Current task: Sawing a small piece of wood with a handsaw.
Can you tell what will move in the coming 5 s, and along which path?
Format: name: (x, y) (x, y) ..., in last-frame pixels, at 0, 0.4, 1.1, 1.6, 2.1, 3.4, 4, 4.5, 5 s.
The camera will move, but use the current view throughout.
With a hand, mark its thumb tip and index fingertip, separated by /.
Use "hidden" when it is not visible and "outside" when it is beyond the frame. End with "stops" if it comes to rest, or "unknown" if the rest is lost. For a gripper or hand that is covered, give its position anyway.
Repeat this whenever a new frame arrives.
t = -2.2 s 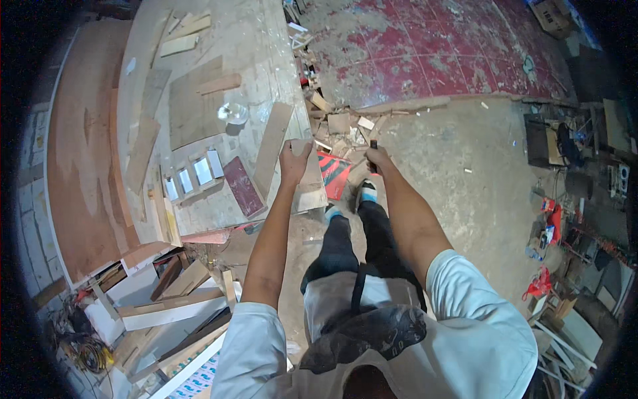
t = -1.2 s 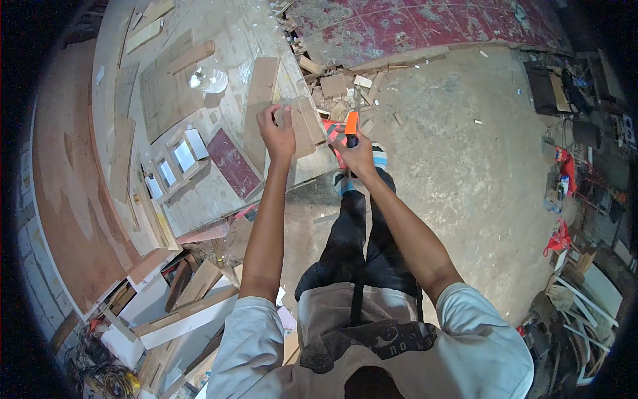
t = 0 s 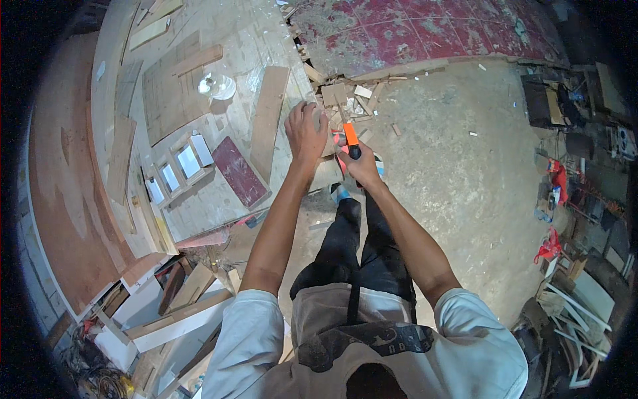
handsaw with orange and black handle: (348, 127) (353, 131) (346, 146) (343, 163) (342, 171) (351, 159) (345, 169) (351, 161) (348, 157)
right hand: (338, 150)/(342, 145) (345, 159)/(353, 148) (347, 199)/(351, 181) (344, 223)/(346, 215) (338, 234)/(342, 218) (346, 205)/(356, 212) (344, 225)/(352, 230) (351, 217)/(364, 222) (351, 218)/(364, 220)

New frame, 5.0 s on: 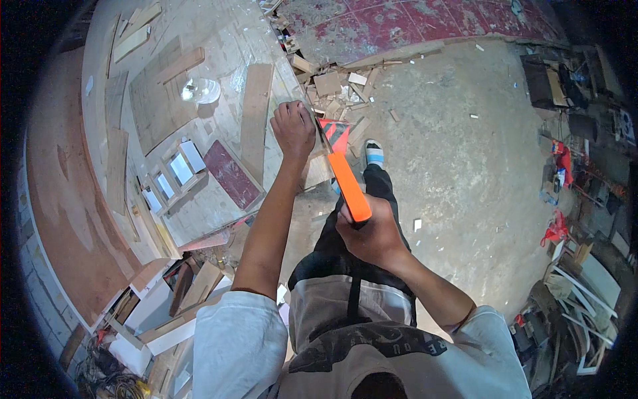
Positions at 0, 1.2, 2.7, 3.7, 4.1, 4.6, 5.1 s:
handsaw with orange and black handle: (335, 156) (338, 166) (343, 161) (331, 140) (326, 125) (327, 132) (376, 112)
right hand: (342, 219)/(355, 221) (341, 226)/(354, 230) (350, 227)/(359, 229) (337, 192)/(345, 194) (328, 178)/(339, 180) (331, 179)/(340, 181) (365, 149)/(372, 138)

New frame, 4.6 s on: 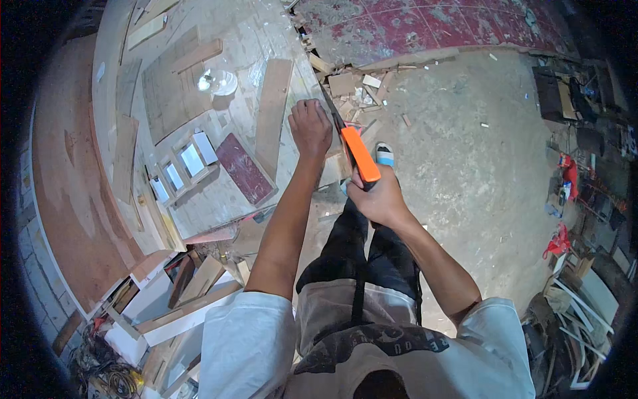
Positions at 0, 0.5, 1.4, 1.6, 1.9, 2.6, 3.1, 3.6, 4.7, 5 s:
handsaw with orange and black handle: (348, 132) (398, 115) (359, 136) (356, 136) (346, 131) (350, 117) (352, 111) (354, 111) (364, 129) (357, 116)
right hand: (349, 178)/(358, 181) (385, 151)/(392, 140) (362, 194)/(365, 187) (357, 192)/(360, 185) (351, 188)/(352, 177) (352, 166)/(358, 161) (349, 161)/(355, 155) (362, 145)/(366, 133) (370, 182)/(375, 171) (359, 152)/(365, 145)

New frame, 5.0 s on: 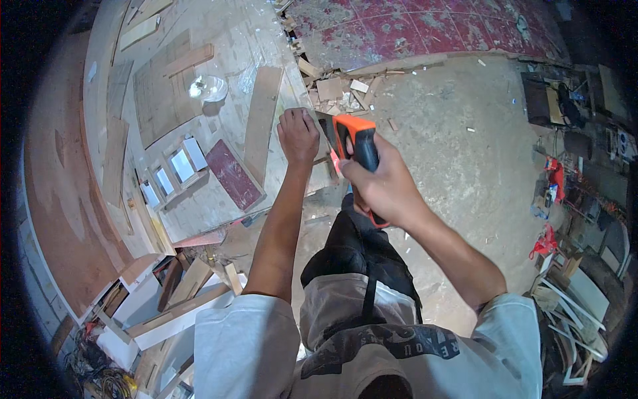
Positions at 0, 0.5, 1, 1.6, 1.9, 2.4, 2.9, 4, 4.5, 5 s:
handsaw with orange and black handle: (341, 130) (308, 102) (332, 85) (317, 96) (318, 96) (325, 94) (319, 97) (298, 93) (293, 100) (322, 90)
small rectangular plywood piece: (320, 141) (307, 148) (321, 149) (315, 151) (312, 153) (319, 149) (316, 146) (310, 150) (309, 153) (317, 144)
right hand: (343, 165)/(349, 157) (301, 126)/(309, 126) (312, 113)/(317, 119) (304, 127)/(310, 125) (306, 122)/(314, 123) (308, 116)/(313, 118) (308, 114)/(306, 118) (293, 120)/(292, 117) (296, 120)/(297, 125) (309, 110)/(314, 112)

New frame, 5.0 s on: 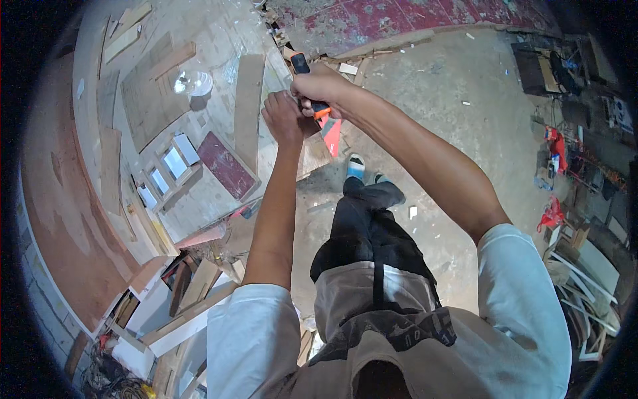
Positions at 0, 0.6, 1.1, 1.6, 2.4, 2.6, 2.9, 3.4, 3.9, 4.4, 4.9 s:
handsaw with orange and black handle: (302, 68) (298, 82) (288, 80) (313, 76) (302, 82) (293, 85) (310, 80) (307, 90) (363, 128) (381, 153) (383, 122)
small rectangular plywood piece: (307, 127) (303, 132) (297, 135) (313, 125) (308, 127) (301, 131) (311, 126) (304, 126) (309, 124) (303, 117) (287, 152)
left hand: (292, 98)/(286, 97) (291, 99)/(286, 98) (291, 103)/(284, 99) (292, 100)/(288, 97) (299, 104)/(290, 97) (291, 105)/(281, 98) (289, 99)/(284, 96) (293, 99)/(287, 97) (294, 96)/(286, 94) (301, 95)/(288, 86) (240, 126)/(263, 104)
right hand: (292, 89)/(297, 90) (290, 98)/(295, 100) (288, 97)/(288, 98) (296, 95)/(297, 98) (293, 96)/(294, 100) (288, 99)/(290, 104) (295, 100)/(295, 98) (302, 104)/(305, 104) (362, 146)/(361, 139) (386, 186)/(385, 174) (390, 192)/(400, 184)

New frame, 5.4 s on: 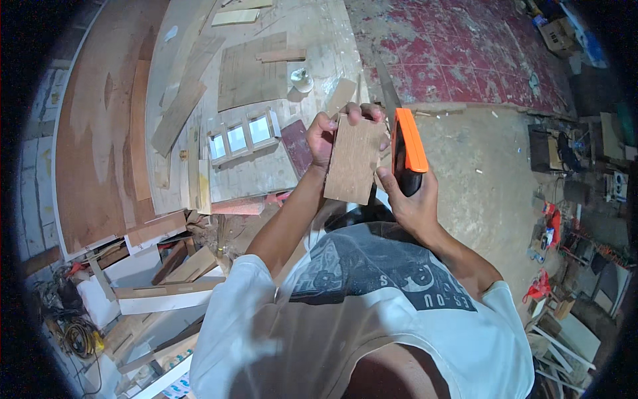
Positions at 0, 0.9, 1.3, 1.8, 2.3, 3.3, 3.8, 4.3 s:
handsaw with orange and black handle: (399, 118) (449, 88) (458, 87) (461, 93) (462, 101) (456, 112) (456, 115) (456, 118)
small rectangular plywood piece: (354, 160) (424, 135) (436, 135) (439, 137) (442, 144) (435, 155) (435, 158) (439, 160)
left hand: (331, 124)/(355, 122) (396, 102)/(416, 99) (412, 101)/(425, 100) (413, 103)/(430, 102) (418, 110)/(434, 109) (411, 121)/(428, 117) (415, 125)/(427, 121) (429, 124)/(435, 118)
right hand: (380, 171)/(393, 161) (439, 138)/(442, 118) (450, 136)/(452, 115) (454, 139)/(454, 119) (455, 145)/(457, 135) (450, 153)/(451, 140) (451, 153)/(453, 149) (454, 149)/(459, 150)

